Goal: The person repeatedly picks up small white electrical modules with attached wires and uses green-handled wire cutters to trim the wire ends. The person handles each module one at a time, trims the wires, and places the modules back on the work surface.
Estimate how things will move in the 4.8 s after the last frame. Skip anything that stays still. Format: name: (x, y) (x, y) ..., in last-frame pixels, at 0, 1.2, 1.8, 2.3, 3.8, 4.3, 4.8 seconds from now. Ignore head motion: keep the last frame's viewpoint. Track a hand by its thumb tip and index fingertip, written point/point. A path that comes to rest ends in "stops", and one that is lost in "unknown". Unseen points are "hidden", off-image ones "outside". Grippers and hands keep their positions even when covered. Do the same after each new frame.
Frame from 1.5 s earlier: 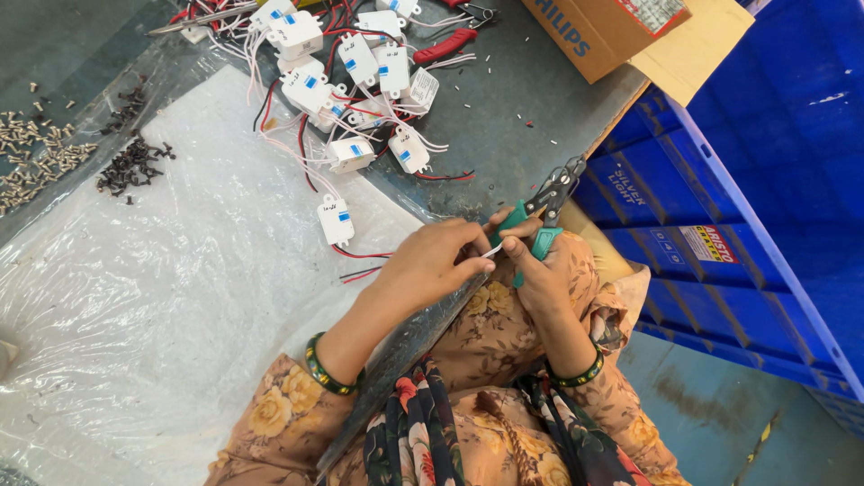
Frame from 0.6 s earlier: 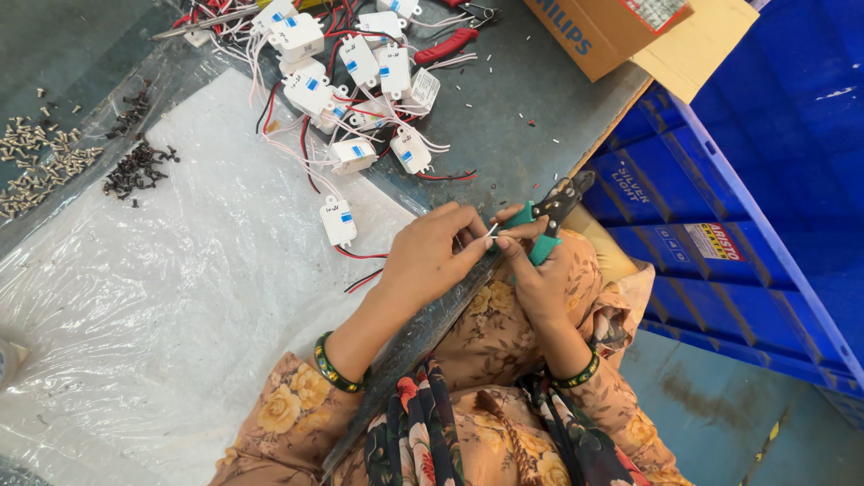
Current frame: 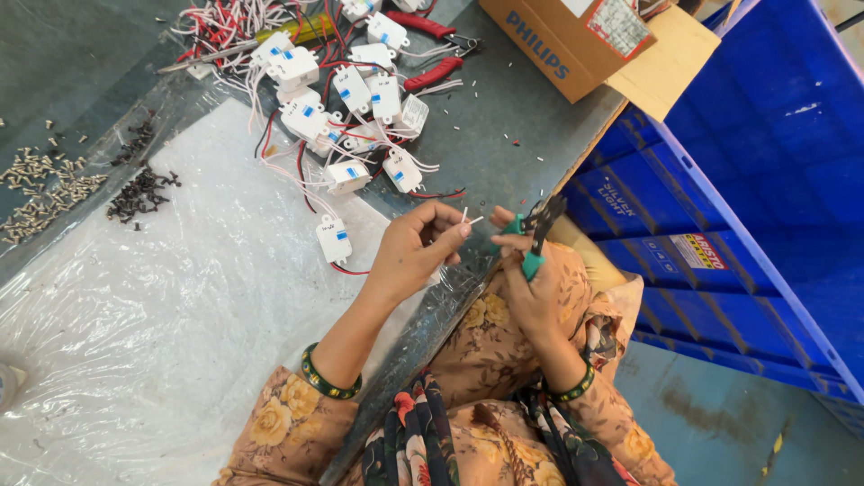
green-handled wire cutters: (535, 232) (505, 238) (502, 246) (504, 247) (528, 224) (509, 231) (508, 238)
right hand: (506, 251)/(494, 240) (511, 263)/(498, 226) (490, 260)/(506, 249) (486, 258)/(508, 258) (505, 247)/(495, 240) (519, 257)/(506, 233) (509, 273)/(495, 231)

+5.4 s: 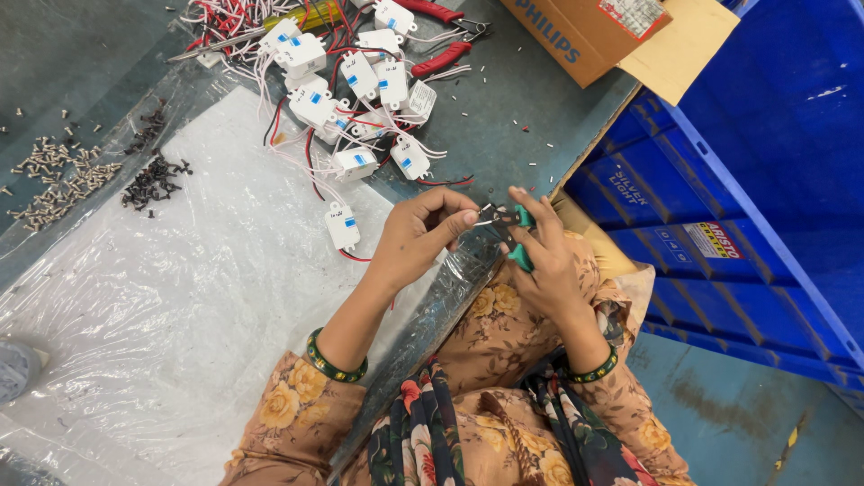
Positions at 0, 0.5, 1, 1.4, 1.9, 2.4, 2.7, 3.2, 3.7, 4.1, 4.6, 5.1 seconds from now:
green-handled wire cutters: (513, 229) (514, 233) (515, 238) (507, 237) (552, 227) (603, 225) (595, 251) (550, 273) (555, 261) (549, 252) (555, 231) (522, 205)
white wired module: hidden hidden hidden hidden hidden (552, 88) outside hidden hidden hidden hidden hidden
white wired module: (391, 82) (391, 82) (391, 82) (391, 82) (391, 82) (391, 82) (391, 82) (391, 82) (368, 79) (349, 76) hidden hidden
left hand: (473, 217)/(475, 216) (472, 218)/(474, 213) (472, 218)/(471, 212) (473, 221)/(469, 235) (485, 223)/(492, 240) outside outside (372, 110)/(369, 96) (396, 137)/(407, 119) (330, 68)/(338, 55) (360, 187)/(372, 170) (496, 265)/(490, 252)
right hand: (507, 250)/(504, 224) (500, 249)/(510, 231) (496, 252)/(522, 246) (497, 258)/(513, 251) (555, 245)/(505, 235) (600, 245)/(569, 242) (577, 275)/(551, 275) (533, 293)/(514, 293) (537, 284)/(516, 285) (536, 272)/(516, 273) (533, 258)/(519, 253) (499, 240)/(487, 232)

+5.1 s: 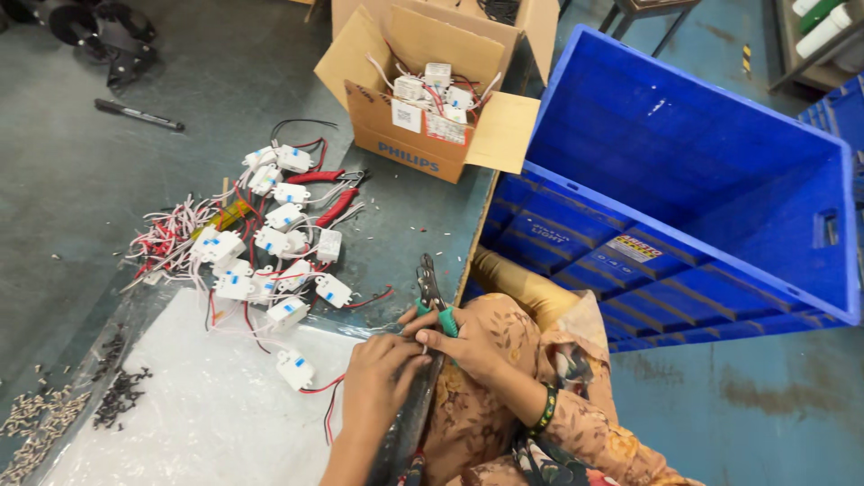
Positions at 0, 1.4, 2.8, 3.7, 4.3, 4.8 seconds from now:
green-handled wire cutters: (432, 300) (438, 348) (458, 355) (443, 369) (465, 337) (463, 345)
left hand: (424, 358)/(416, 349) (392, 350)/(386, 349) (413, 358)/(406, 355) (406, 360)/(411, 374) (393, 351)/(414, 348) (402, 347)/(403, 341)
right hand: (422, 336)/(415, 332) (431, 367)/(418, 359) (454, 374)/(463, 358) (450, 394)/(436, 381) (473, 353)/(447, 363) (475, 368)/(455, 344)

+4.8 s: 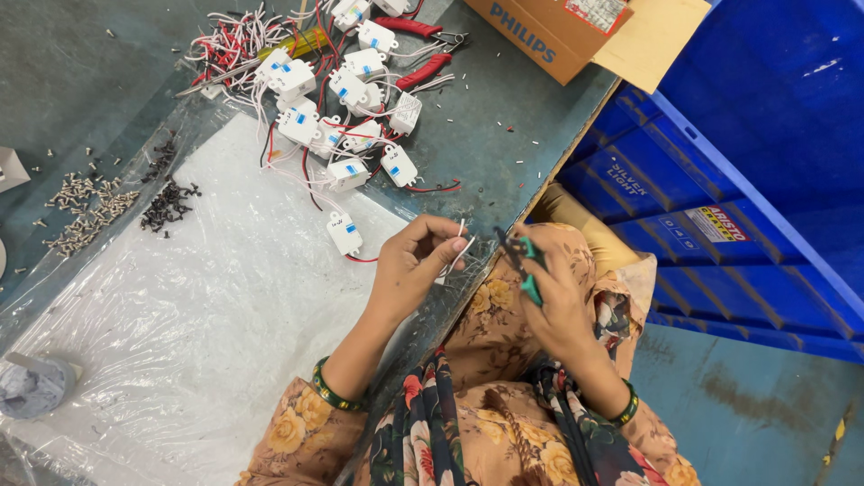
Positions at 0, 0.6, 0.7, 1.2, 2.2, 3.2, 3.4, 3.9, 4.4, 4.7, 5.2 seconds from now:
green-handled wire cutters: (521, 262) (509, 260) (509, 261) (515, 264) (533, 251) (531, 246) (529, 247) (524, 256) (544, 229) (541, 226) (549, 228)
white wired module: (440, 274) hidden hidden hidden (435, 291) (355, 195) (353, 199) (348, 209) hidden hidden hidden
left hand: (459, 244)/(460, 238) (465, 251)/(470, 243) (466, 251)/(470, 244) (466, 252)/(469, 246) (459, 250)/(466, 265) (284, 185)/(289, 189) (406, 215)/(394, 197) (421, 220)/(417, 210) (491, 287)/(489, 272) (494, 290)/(487, 276) (490, 277)/(485, 266)
right hand: (525, 288)/(514, 258) (520, 295)/(503, 263) (521, 296)/(505, 265) (510, 284)/(521, 267) (544, 275)/(504, 286) (539, 264)/(503, 268) (535, 266)/(501, 272) (523, 273)/(495, 281) (517, 265)/(506, 248) (503, 267)/(500, 256) (509, 259)/(507, 253)

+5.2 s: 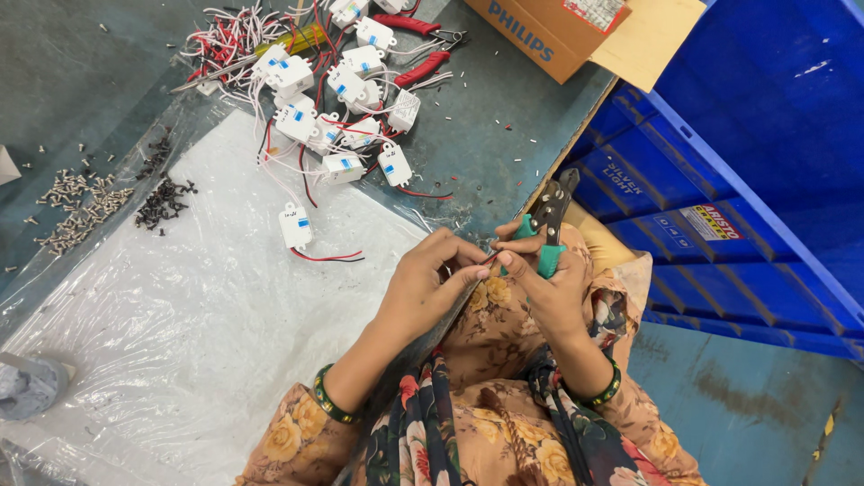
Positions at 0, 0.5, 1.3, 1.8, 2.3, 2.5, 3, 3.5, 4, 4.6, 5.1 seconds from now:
green-handled wire cutters: (544, 224) (535, 222) (500, 252) (506, 255) (515, 262) (516, 263) (500, 284) (541, 255) (520, 251) (529, 228) (535, 226)
left hand: (485, 272)/(481, 262) (481, 266)/(472, 260) (467, 254)/(465, 245) (472, 256)/(471, 247) (476, 259)/(476, 252) (475, 259)/(475, 251) (466, 263)/(463, 284) (464, 255)/(474, 271) (457, 244)/(480, 237) (485, 268)/(478, 261) (477, 254)/(478, 256)
right hand: (504, 255)/(502, 249) (500, 254)/(495, 249) (509, 276)/(493, 237) (509, 276)/(508, 257) (498, 274)/(520, 264) (500, 274)/(523, 269) (492, 309)/(484, 308) (544, 270)/(504, 268) (503, 276)/(490, 265) (495, 266)/(494, 255) (506, 252)/(501, 250)

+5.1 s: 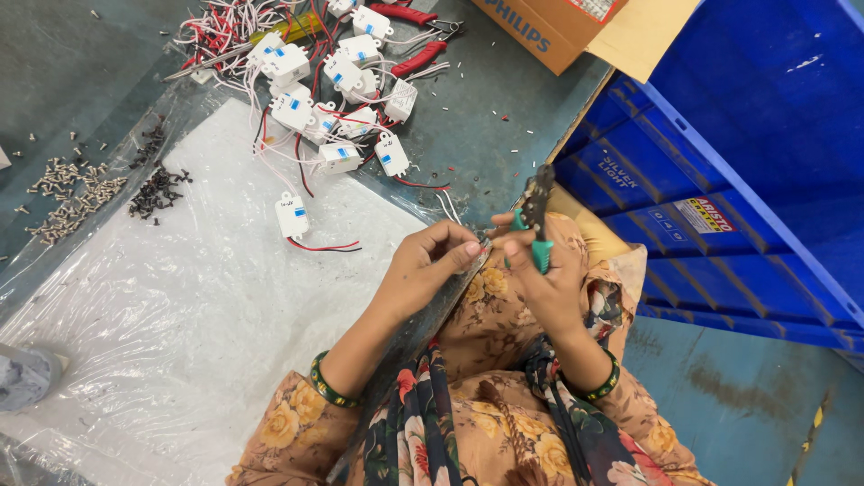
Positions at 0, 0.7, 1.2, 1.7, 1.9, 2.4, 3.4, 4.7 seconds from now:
green-handled wire cutters: (533, 220) (508, 241) (503, 246) (506, 247) (508, 247) (516, 253) (528, 236) outside
left hand: (475, 249)/(476, 250) (462, 239)/(466, 239) (464, 239)/(465, 238) (463, 240)/(466, 237) (464, 240)/(467, 236) (468, 239)/(469, 236) (461, 235)/(471, 247) (347, 195)/(348, 184)
right hand: (504, 246)/(498, 244) (517, 275)/(503, 248) (515, 277)/(504, 251) (507, 271)/(506, 247) (512, 271)/(511, 247) (505, 266)/(525, 258) (509, 261)/(491, 249) outside

